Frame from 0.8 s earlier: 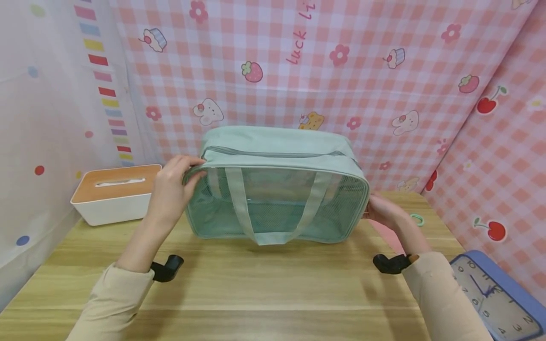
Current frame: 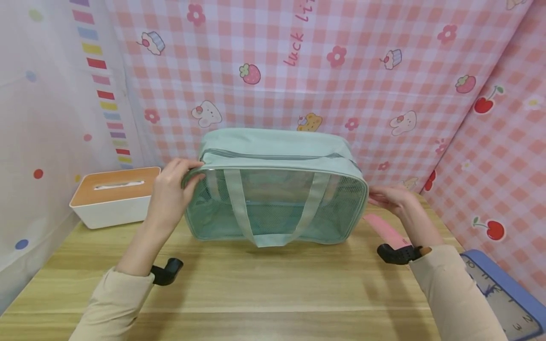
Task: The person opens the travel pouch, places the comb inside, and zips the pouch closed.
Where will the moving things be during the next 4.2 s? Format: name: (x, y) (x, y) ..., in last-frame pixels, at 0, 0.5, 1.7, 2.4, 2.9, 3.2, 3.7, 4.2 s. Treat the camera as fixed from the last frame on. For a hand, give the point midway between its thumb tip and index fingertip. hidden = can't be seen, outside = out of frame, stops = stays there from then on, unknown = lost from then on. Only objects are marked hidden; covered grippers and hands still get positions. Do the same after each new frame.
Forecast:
right hand: (362, 188) (364, 186) (367, 159) (352, 149) (339, 152) (332, 152) (319, 154) (312, 153)

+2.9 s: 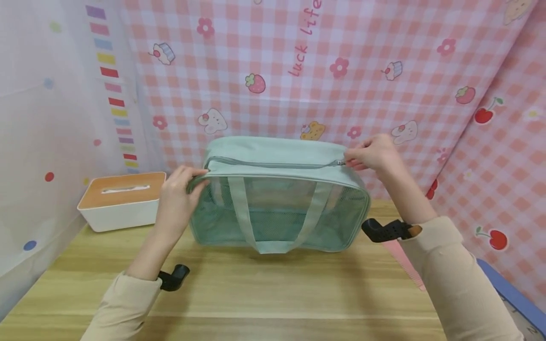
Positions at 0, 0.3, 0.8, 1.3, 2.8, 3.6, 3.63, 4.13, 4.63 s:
right hand: (342, 159) (334, 159) (322, 161) (315, 159) (244, 154) (225, 151) (224, 151) (235, 149) (354, 156)

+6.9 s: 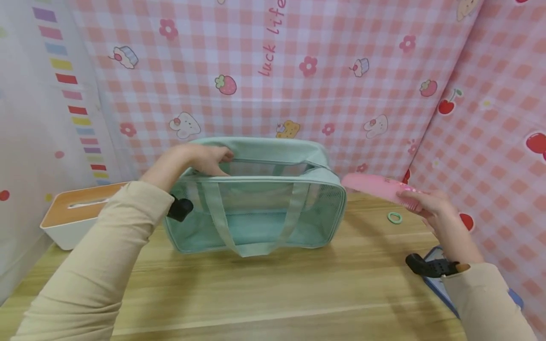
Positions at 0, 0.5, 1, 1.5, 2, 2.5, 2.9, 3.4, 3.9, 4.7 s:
pink plastic comb: (382, 188) (375, 153) (306, 157) (267, 171) (252, 220) stops
right hand: (394, 195) (393, 154) (329, 152) (287, 162) (280, 160) (251, 160) (219, 164) (198, 170) (205, 159) (234, 148)

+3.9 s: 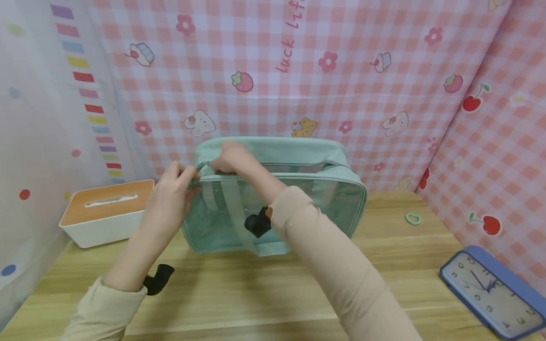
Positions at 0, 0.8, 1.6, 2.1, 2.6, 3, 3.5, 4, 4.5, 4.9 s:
right hand: (221, 158) (250, 147) (263, 154) (262, 151) (272, 148) (284, 147) (295, 150) (317, 149) (333, 148) (347, 151)

